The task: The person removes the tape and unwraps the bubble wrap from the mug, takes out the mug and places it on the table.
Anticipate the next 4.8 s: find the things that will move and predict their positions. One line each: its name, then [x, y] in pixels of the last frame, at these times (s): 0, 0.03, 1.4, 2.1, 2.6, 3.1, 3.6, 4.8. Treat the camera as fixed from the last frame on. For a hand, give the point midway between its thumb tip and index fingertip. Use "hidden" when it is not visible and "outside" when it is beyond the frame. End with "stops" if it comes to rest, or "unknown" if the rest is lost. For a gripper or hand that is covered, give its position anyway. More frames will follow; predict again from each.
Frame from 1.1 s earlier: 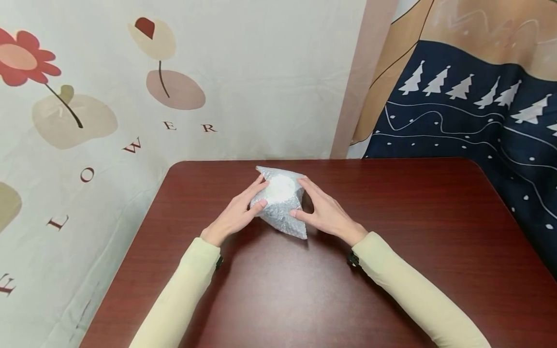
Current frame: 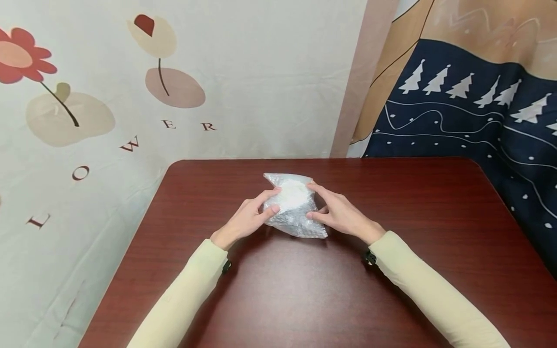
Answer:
left hand: [272, 200] [273, 200] [280, 202] [279, 202] [281, 202] [282, 212] stops
right hand: [299, 202] [300, 202] [300, 227] [301, 224] [302, 219] [304, 215] [305, 211] [306, 209]

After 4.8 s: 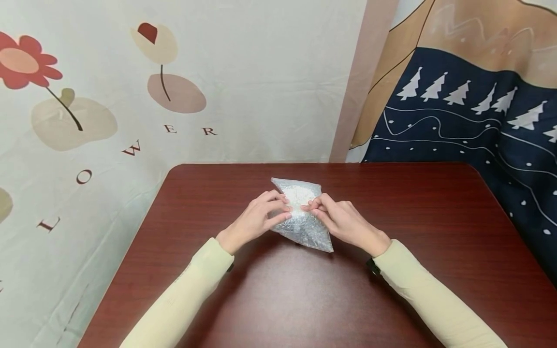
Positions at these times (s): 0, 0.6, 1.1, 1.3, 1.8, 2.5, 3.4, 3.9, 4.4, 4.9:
clear bubble wrap sheet: [300, 215] [300, 215] [300, 215] [301, 214] [301, 214] [302, 214] [302, 211] [302, 203] stops
left hand: [283, 216] [283, 217] [283, 217] [283, 217] [283, 216] [283, 216] [283, 216] [283, 216] [283, 214] [284, 200]
right hand: [305, 213] [306, 212] [307, 210] [307, 209] [308, 207] [310, 199] [308, 187] [308, 193] [302, 202] [302, 202]

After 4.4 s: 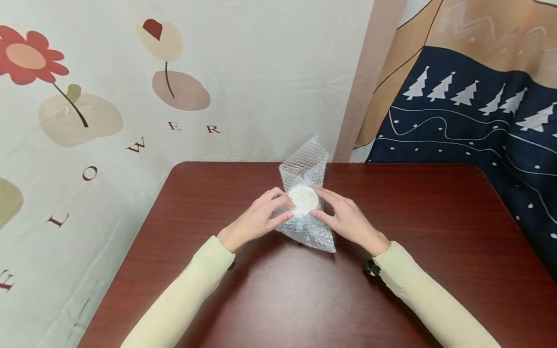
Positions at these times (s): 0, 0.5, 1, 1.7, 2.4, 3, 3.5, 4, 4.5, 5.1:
left hand: [286, 213] [287, 199] [289, 199] [288, 195] [287, 192] [287, 189] [287, 190] [289, 192] [289, 192] [291, 197]
right hand: [305, 201] [306, 202] [310, 196] [308, 201] [309, 203] [311, 203] [312, 206] [318, 210] [324, 214] [325, 218]

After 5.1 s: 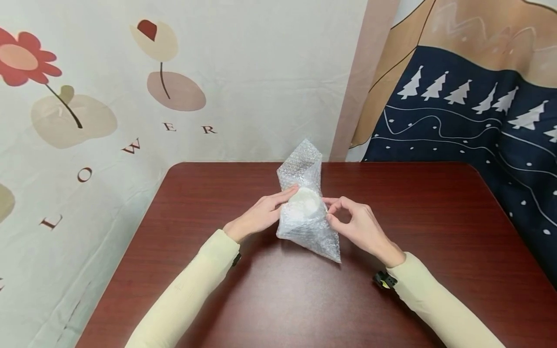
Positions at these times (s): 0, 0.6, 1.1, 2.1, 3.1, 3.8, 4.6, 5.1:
clear bubble wrap sheet: [305, 208] [305, 208] [304, 211] [303, 214] [306, 227] stops
right hand: [322, 217] [309, 205] [309, 217] [302, 258] [303, 303] [312, 203] [307, 199] [307, 199]

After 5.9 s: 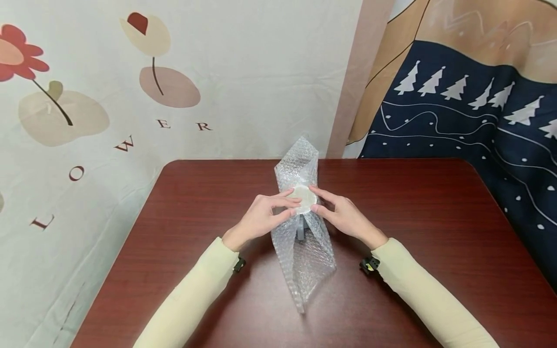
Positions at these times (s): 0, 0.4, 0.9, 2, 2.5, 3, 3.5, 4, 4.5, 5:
clear bubble wrap sheet: [302, 227] [300, 229] [297, 229] [283, 232] stops
left hand: [290, 209] [281, 208] [264, 210] [226, 204] [230, 216] [231, 230] [229, 235] [257, 208] [288, 195] [290, 199]

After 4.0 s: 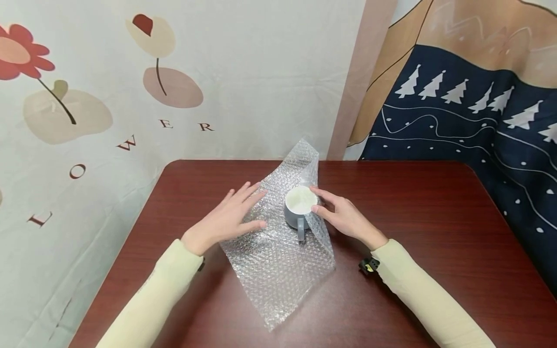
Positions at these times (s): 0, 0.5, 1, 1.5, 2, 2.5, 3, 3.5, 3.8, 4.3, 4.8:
left hand: [258, 208] [288, 196] [291, 200] stops
right hand: [304, 198] [304, 199] [303, 198] [301, 204] [304, 201] [310, 198] [324, 190] [338, 187] [341, 195] [352, 205] [355, 216]

